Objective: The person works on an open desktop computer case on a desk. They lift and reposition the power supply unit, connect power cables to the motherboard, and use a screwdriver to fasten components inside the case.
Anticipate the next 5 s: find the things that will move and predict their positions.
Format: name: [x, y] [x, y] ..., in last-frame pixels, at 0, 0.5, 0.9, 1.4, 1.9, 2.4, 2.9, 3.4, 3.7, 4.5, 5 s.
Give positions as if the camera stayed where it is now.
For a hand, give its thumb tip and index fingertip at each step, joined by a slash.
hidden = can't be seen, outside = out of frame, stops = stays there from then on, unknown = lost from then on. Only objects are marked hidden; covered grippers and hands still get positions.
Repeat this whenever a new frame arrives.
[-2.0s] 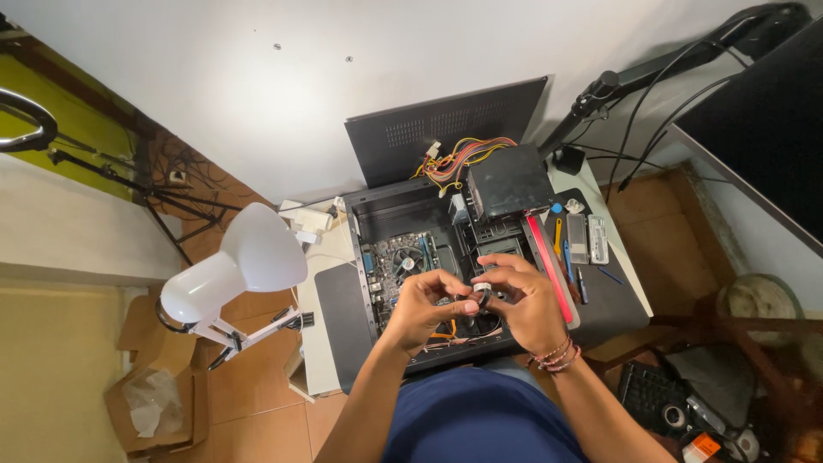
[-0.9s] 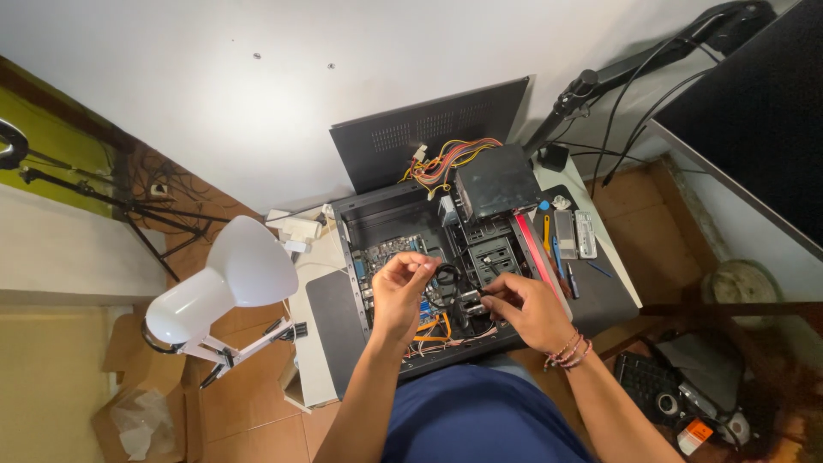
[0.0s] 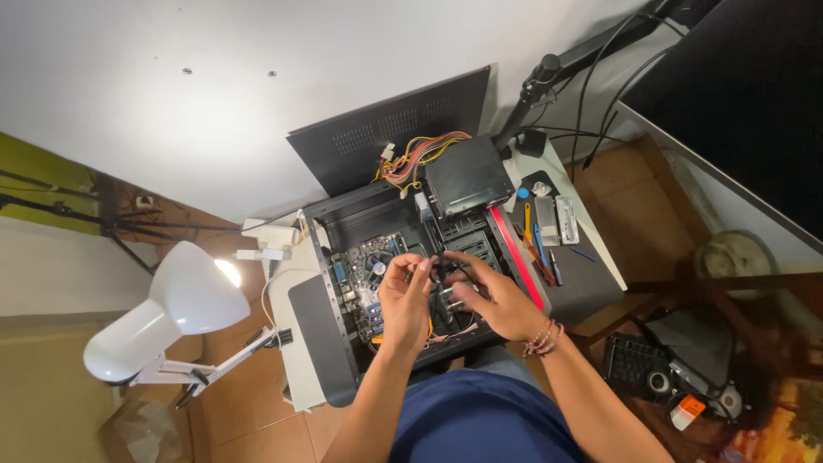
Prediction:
coiled black data cable: [440, 268] [547, 248] [573, 187] [544, 167] [522, 159] stops
long black SATA cable: hidden hidden hidden hidden hidden hidden [446, 285] [446, 285] [446, 285] [437, 302] [433, 292]
left hand: [424, 264]/[420, 261] [514, 253]/[516, 243] [531, 239]/[537, 239] [532, 222]/[537, 223] [520, 219]/[523, 219] [505, 257]/[508, 256] [425, 306]/[420, 302] [423, 319]/[426, 319] [424, 320]/[426, 323] [422, 318]/[418, 315] [418, 316]/[417, 314]
right hand: [454, 297]/[448, 257] [550, 244]/[541, 244] [585, 172]/[573, 188] [551, 164]/[545, 167] [546, 218]/[547, 219] [542, 244]/[547, 243] [529, 256]/[525, 252] [520, 255]/[523, 246] [499, 285]/[509, 260] [458, 293]/[460, 271] [441, 287]/[439, 279]

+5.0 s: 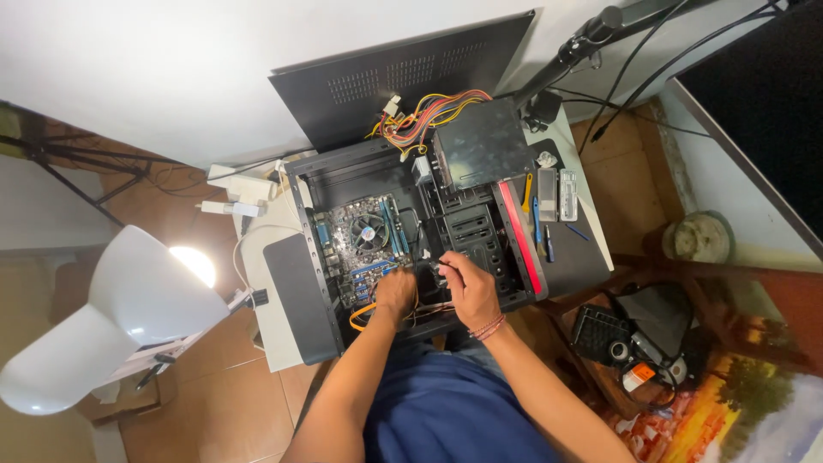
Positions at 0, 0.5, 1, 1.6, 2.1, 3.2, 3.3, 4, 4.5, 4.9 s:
long black SATA cable: [428, 264] [475, 261] [503, 247] [498, 217] [466, 264] [301, 296] [300, 293] [365, 293] [395, 289] [427, 305]
red-orange toothbrush with white bristles: [536, 242] [536, 242] [536, 242] [538, 215] [540, 182] [423, 253] [423, 250] [435, 250] [452, 250] [473, 249]
left hand: [405, 283]/[404, 280] [429, 326]/[420, 319] [537, 261]/[539, 235] [498, 263]/[487, 235] [507, 254]/[504, 243] [392, 307]/[381, 308] [389, 307]/[376, 307] [387, 306]/[380, 303] [407, 297]/[406, 288] [441, 308]/[435, 297]
right hand: [445, 267]/[444, 259] [511, 241]/[504, 230] [523, 272]/[510, 258] [513, 228]/[518, 224] [554, 204]/[543, 197] [401, 263]/[408, 278] [402, 260]/[409, 275] [410, 269]/[427, 283] [422, 274]/[453, 278] [442, 278]/[475, 281]

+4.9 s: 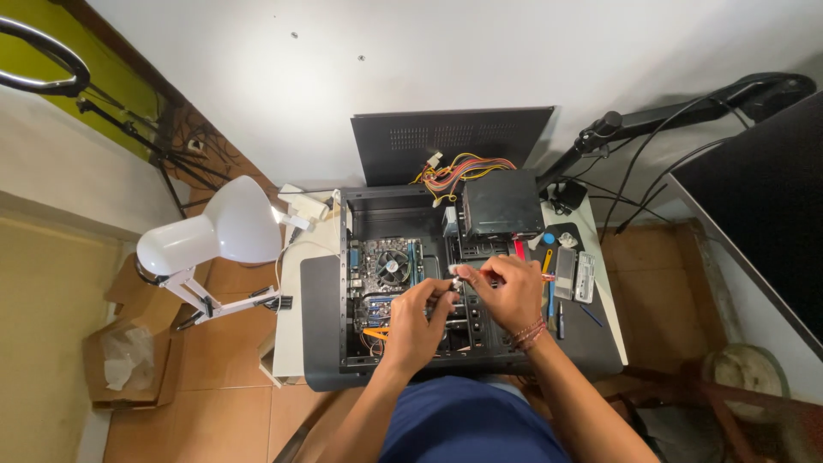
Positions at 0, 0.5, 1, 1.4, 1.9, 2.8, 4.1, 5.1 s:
long black SATA cable: [441, 293] [468, 306] [511, 324] [573, 412] [561, 388] [475, 363] [406, 265] [417, 245]
red-orange toothbrush with white bristles: [491, 274] [504, 280] [545, 274] [544, 297] [543, 290] [488, 259] [467, 256] [441, 253]
left hand: [451, 294]/[449, 286] [470, 294]/[473, 286] [486, 296]/[484, 279] [501, 303]/[508, 296] [505, 307]/[511, 299] [447, 274]/[458, 273] [384, 234]/[379, 230] [411, 280]/[414, 244]
right hand: [459, 271]/[486, 285] [487, 272]/[491, 284] [528, 277]/[520, 274] [514, 303]/[525, 301] [510, 296]/[518, 298] [477, 250]/[485, 276] [453, 262]/[456, 254] [421, 255]/[429, 268]

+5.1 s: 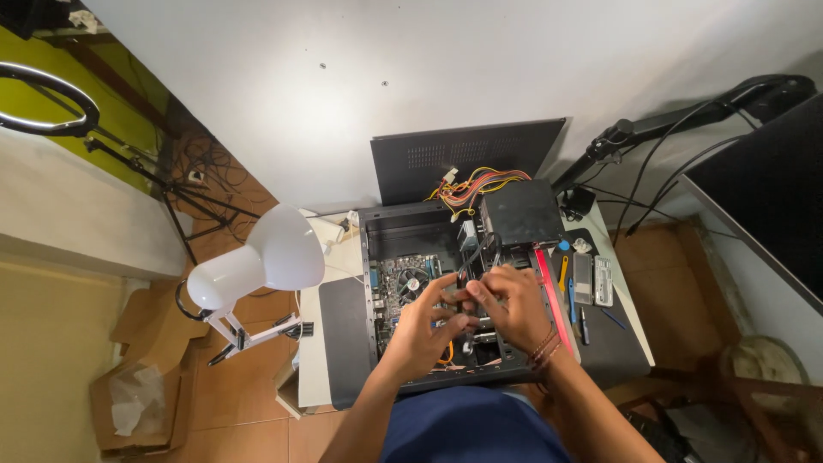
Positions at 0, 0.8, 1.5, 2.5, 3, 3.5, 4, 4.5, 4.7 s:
red-orange toothbrush with white bristles: [496, 286] [492, 295] [481, 297] [494, 274] [486, 312] [484, 302] stops
left hand: [462, 314]/[459, 278] [459, 323]/[453, 279] [456, 327]/[448, 278] [450, 331]/[438, 275] [453, 325]/[454, 306] [460, 330]/[459, 300] [457, 329]/[452, 289] [459, 331]/[458, 287] [460, 336]/[461, 288]
right hand: [470, 288]/[475, 300] [458, 291]/[472, 297] [444, 307]/[463, 308] [503, 264]/[481, 287] [452, 305]/[453, 305] [455, 320]/[476, 313] [453, 316]/[478, 310] [453, 320]/[477, 313] [455, 312]/[480, 309]

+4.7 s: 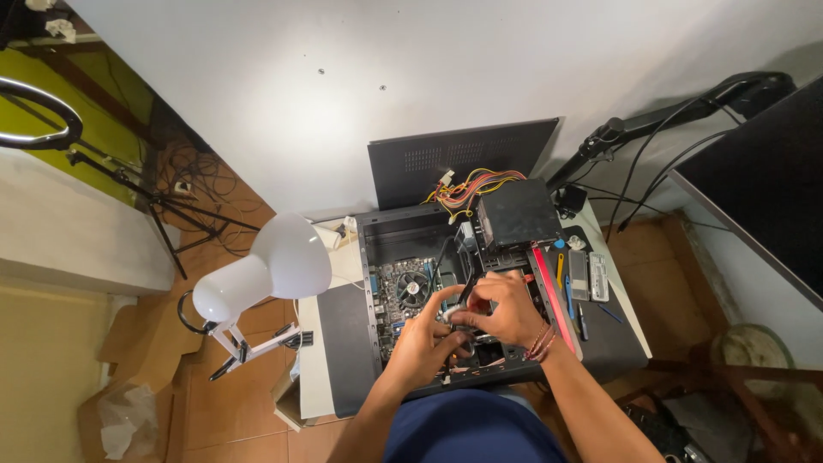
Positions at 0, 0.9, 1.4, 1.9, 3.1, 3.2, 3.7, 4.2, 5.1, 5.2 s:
long black SATA cable: [467, 283] [464, 305] [470, 312] [496, 321] [553, 276] [522, 271] [499, 285] [475, 288] [450, 284] [449, 285]
red-orange toothbrush with white bristles: [484, 301] [502, 302] [502, 318] [534, 302] [565, 275] [568, 272] [535, 311] [512, 294] [476, 284] [475, 288]
left hand: [461, 337]/[460, 289] [459, 333]/[448, 291] [464, 333]/[474, 329] [486, 326]/[478, 315] [532, 303]/[529, 287] [517, 297]/[516, 286] [488, 301]/[495, 303] [469, 300]/[478, 323] [443, 302]/[443, 330] [443, 301]/[443, 330]
right hand: [455, 313]/[479, 308] [470, 297]/[465, 299] [486, 312]/[484, 313] [503, 296]/[524, 314] [551, 282]/[532, 273] [549, 280]/[537, 265] [524, 317]/[518, 316] [490, 301]/[492, 301] [457, 282]/[451, 273] [457, 280]/[454, 255]

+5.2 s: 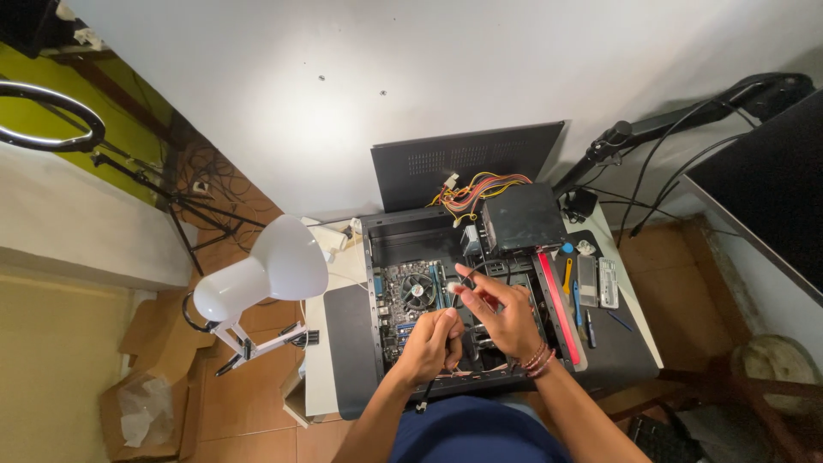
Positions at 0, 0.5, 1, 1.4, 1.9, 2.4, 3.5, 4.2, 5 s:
long black SATA cable: [458, 293] [458, 298] [471, 302] [489, 308] [499, 310] [480, 297] [460, 288] [472, 281] [493, 281]
red-orange toothbrush with white bristles: [484, 297] [490, 291] [506, 293] [516, 306] [527, 303] [519, 302] [498, 296] [540, 266] [502, 305]
left hand: [452, 309]/[450, 337] [453, 312]/[453, 341] [462, 299]/[476, 311] [487, 311]/[492, 314] [496, 321]/[501, 325] [491, 321]/[495, 322] [452, 304]/[467, 317] [455, 300]/[457, 293] [471, 314]/[479, 321]
right hand: [466, 288]/[464, 263] [472, 285]/[472, 256] [490, 293]/[481, 287] [503, 306]/[503, 318] [513, 299]/[515, 320] [506, 299]/[515, 322] [477, 300]/[479, 273] [516, 282]/[507, 271] [486, 298]/[489, 310]

